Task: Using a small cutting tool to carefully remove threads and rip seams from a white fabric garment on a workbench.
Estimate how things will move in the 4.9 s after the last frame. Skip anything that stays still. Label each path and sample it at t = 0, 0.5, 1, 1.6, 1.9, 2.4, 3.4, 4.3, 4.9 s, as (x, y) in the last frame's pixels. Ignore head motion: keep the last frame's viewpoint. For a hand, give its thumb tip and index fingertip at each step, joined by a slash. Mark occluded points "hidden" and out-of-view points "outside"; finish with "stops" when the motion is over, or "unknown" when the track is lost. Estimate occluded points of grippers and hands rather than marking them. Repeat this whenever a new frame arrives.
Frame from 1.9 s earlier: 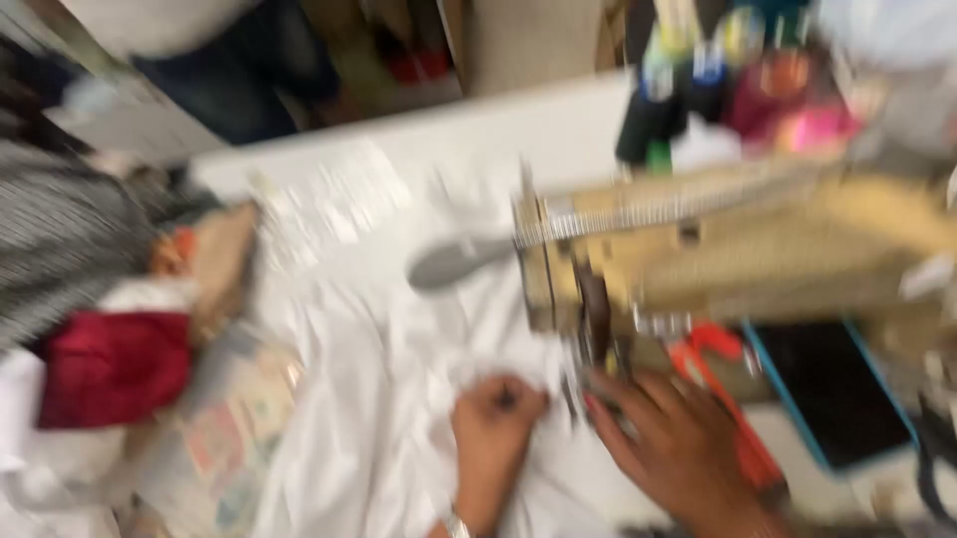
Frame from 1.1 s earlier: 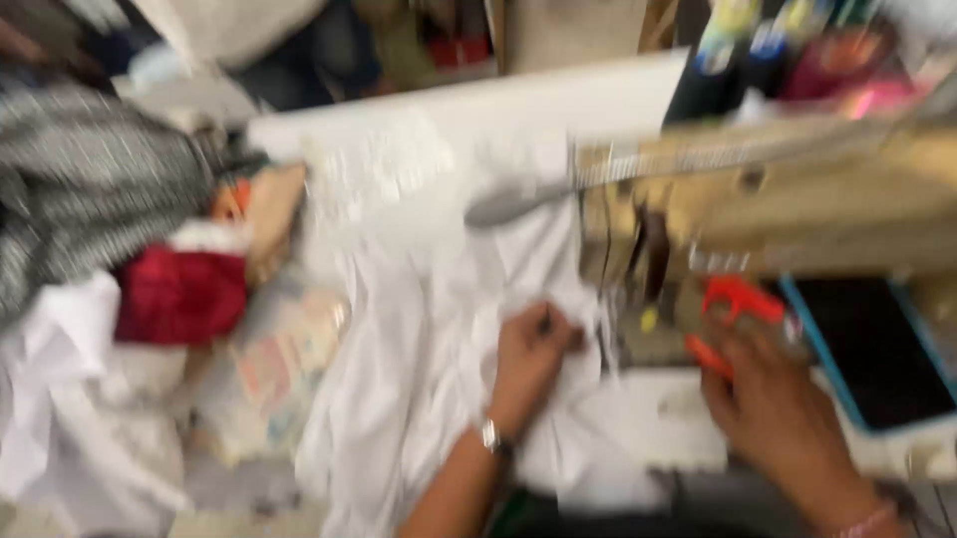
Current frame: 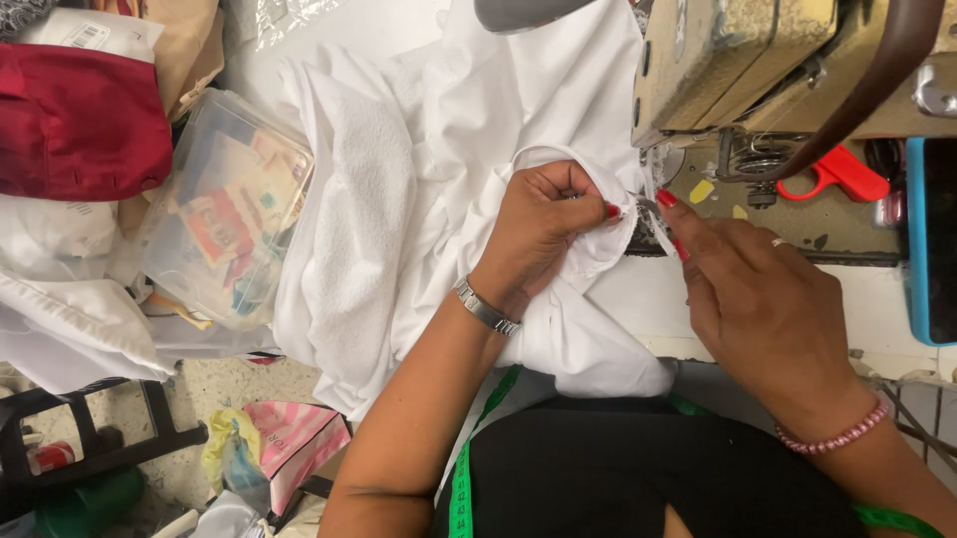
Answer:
orange utility knife: (691, 260) (673, 257) (673, 256) (677, 262) (683, 267) (676, 261) (739, 262) (734, 273) (696, 238)
left hand: (616, 212)/(599, 207) (617, 209)/(600, 206) (616, 207)/(604, 201) (619, 208)/(604, 205) (609, 210)/(590, 210) (610, 206)/(596, 204) (620, 218)/(605, 225) (632, 187)/(595, 206) (621, 184)/(588, 202)
right hand: (704, 251)/(668, 206) (680, 247)/(658, 225) (683, 244)/(657, 223) (695, 265)/(651, 225) (701, 261)/(664, 225) (685, 257)/(653, 226) (726, 271)/(717, 221) (718, 275)/(718, 233) (689, 241)/(682, 195)

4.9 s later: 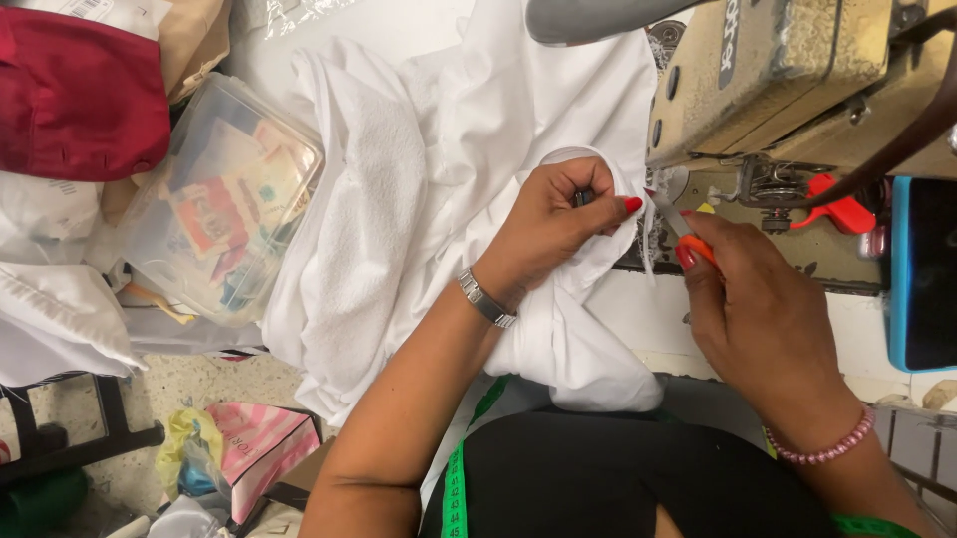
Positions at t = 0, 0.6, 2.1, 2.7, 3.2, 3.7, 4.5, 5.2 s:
orange utility knife: (703, 257) (678, 248) (708, 286) (675, 267) (719, 293) (726, 288) (689, 268) (682, 264)
left hand: (637, 200)/(603, 216) (625, 197)/(615, 198) (631, 205)/(627, 199) (632, 202)/(622, 201) (642, 207)/(637, 213) (636, 228)/(622, 227) (609, 206)/(580, 208) (617, 206)/(580, 209)
right hand: (695, 260)/(691, 215) (669, 249)/(671, 204) (691, 274)/(688, 230) (675, 262)/(666, 231) (699, 287)/(692, 237) (708, 285)/(701, 225) (678, 251)/(669, 206) (669, 249)/(655, 204)

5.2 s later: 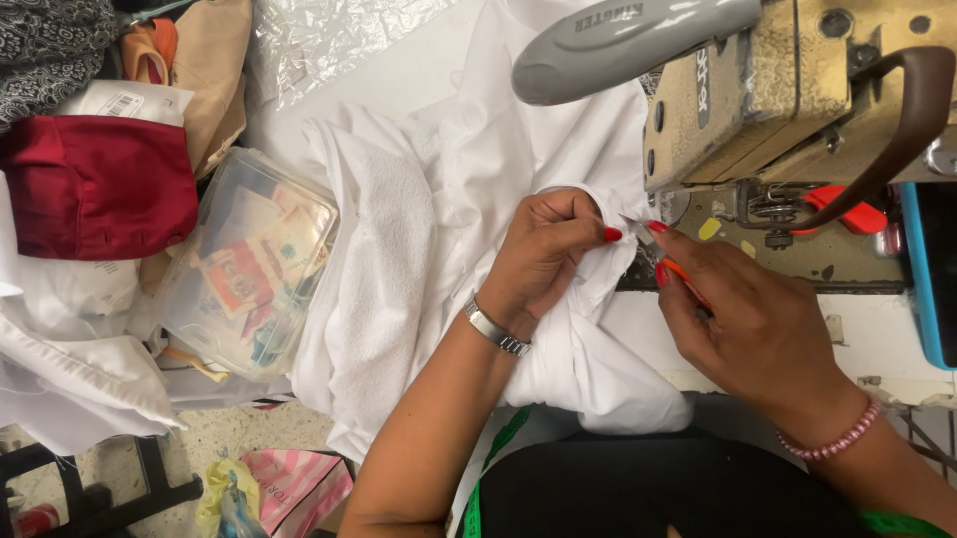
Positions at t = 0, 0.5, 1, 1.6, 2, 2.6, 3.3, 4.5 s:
orange utility knife: (688, 287) (667, 279) (648, 269) (691, 298) (664, 285) (748, 313) (716, 278) (704, 290)
left hand: (617, 235)/(581, 243) (614, 236)/(600, 231) (615, 236)/(599, 232) (609, 238)/(588, 238) (620, 237)/(589, 242) (648, 240)/(618, 253) (619, 228)/(612, 243) (619, 246)/(584, 258)
right hand: (673, 272)/(653, 232) (654, 266)/(640, 226) (644, 255)/(630, 214) (679, 279)/(663, 241) (658, 271)/(645, 236) (737, 303)/(733, 257) (712, 277)/(695, 227) (693, 282)/(683, 260)

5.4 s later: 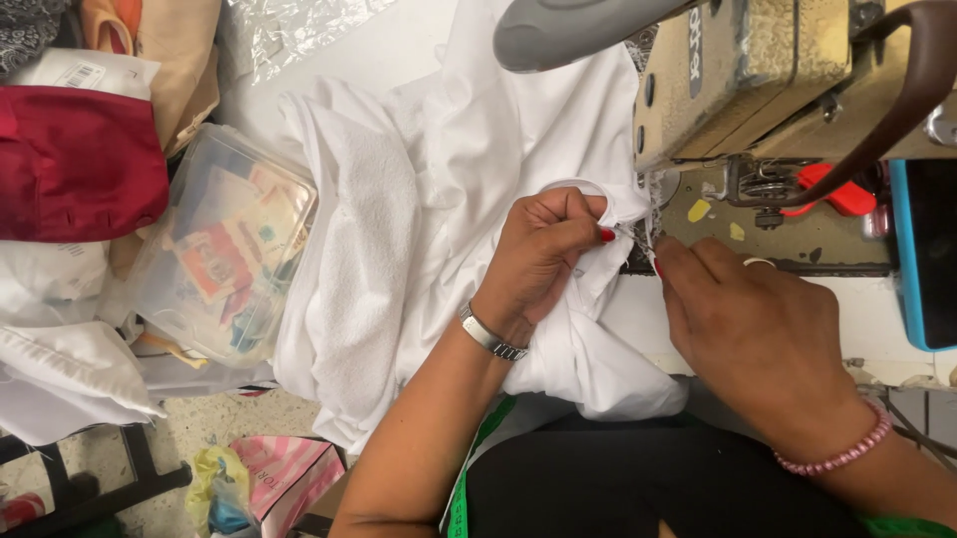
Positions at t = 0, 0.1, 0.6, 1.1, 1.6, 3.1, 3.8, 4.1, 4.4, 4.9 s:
orange utility knife: (665, 266) (661, 266) (678, 277) (668, 278) (711, 291) (703, 279) (768, 275) (806, 299) stops
red thread snips: (834, 188) (834, 188) (834, 188) (834, 188) (834, 188) (834, 188) (834, 188) (834, 188) (814, 200) (785, 216)
left hand: (605, 237)/(574, 243) (609, 239)/(579, 244) (603, 241)/(569, 245) (605, 245)/(572, 249) (609, 247)/(586, 248) (602, 247)/(579, 251) (612, 231)/(593, 242) (607, 214)/(603, 223) (601, 216)/(600, 222) (606, 216)/(612, 223)
right hand: (679, 263)/(671, 250) (669, 265)/(661, 242) (687, 284)/(670, 257) (669, 287)/(662, 258) (712, 302)/(698, 268) (691, 286)/(683, 272) (773, 280)/(763, 250) (727, 256)/(747, 224) (801, 219)/(810, 239) (767, 210)/(797, 246)

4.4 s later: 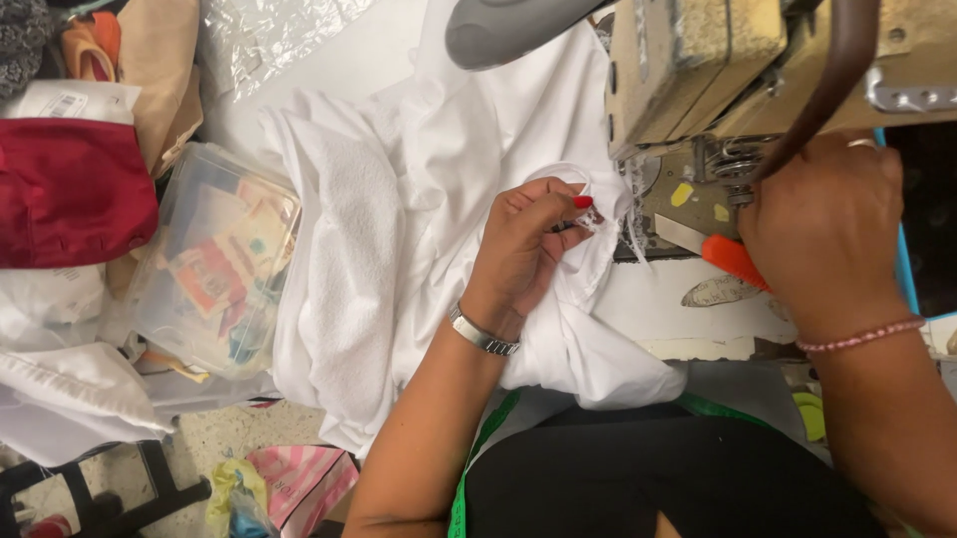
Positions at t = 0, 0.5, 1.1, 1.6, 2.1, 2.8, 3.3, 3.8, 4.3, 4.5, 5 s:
white fabric garment: (437, 236) (440, 238) (439, 241) (444, 235) (447, 236) (463, 262) (458, 235) stops
red thread snips: (793, 175) (764, 193) (674, 247) (662, 257) (765, 188) (800, 187) stops
left hand: (578, 207)/(576, 212) (583, 206)/(589, 212) (581, 214)/(590, 218) (590, 228)/(578, 237) (615, 269)/(584, 230) (605, 312)/(602, 298) (579, 321)/(528, 292) (599, 260)/(597, 272) (601, 287)/(608, 275) (610, 285)/(613, 273) (580, 248)/(596, 235)
right hand: (783, 195)/(793, 214) (747, 188)/(778, 222) (683, 255)/(671, 212) (660, 266)/(658, 233) (763, 194)/(785, 192) (620, 282)/(614, 282) (615, 306)/(633, 319) (607, 304)/(624, 305) (632, 296)/(647, 290) (657, 265)/(654, 242) (651, 275)/(636, 264)

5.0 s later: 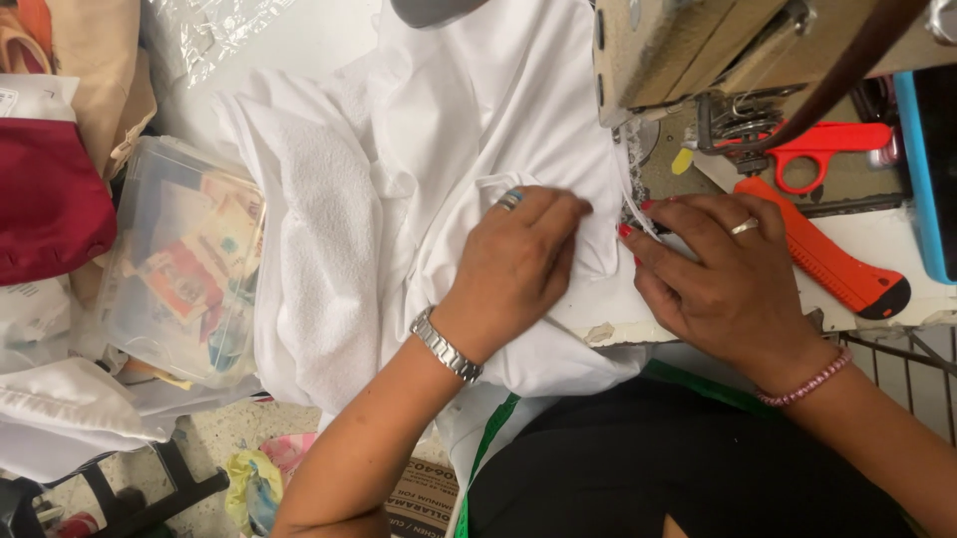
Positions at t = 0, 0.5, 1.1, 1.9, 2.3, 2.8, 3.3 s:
white fabric garment: (428, 224) (433, 234) (409, 225) (399, 215) (395, 213) (400, 214) (405, 209)
red thread snips: (810, 145) (810, 145) (765, 144) (659, 287) (644, 234) (650, 247) (646, 198)
left hand: (568, 228)/(585, 213) (590, 264)/(602, 229) (572, 188)/(568, 177) (569, 194)/(593, 179) (569, 189)/(592, 181) (562, 204)/(588, 182) (570, 200)/(591, 181)
right hand: (647, 252)/(630, 242) (704, 228)/(713, 205) (780, 170)/(776, 124) (630, 313)/(626, 256) (624, 234)/(634, 249) (630, 253)/(611, 234) (664, 202)/(653, 176)

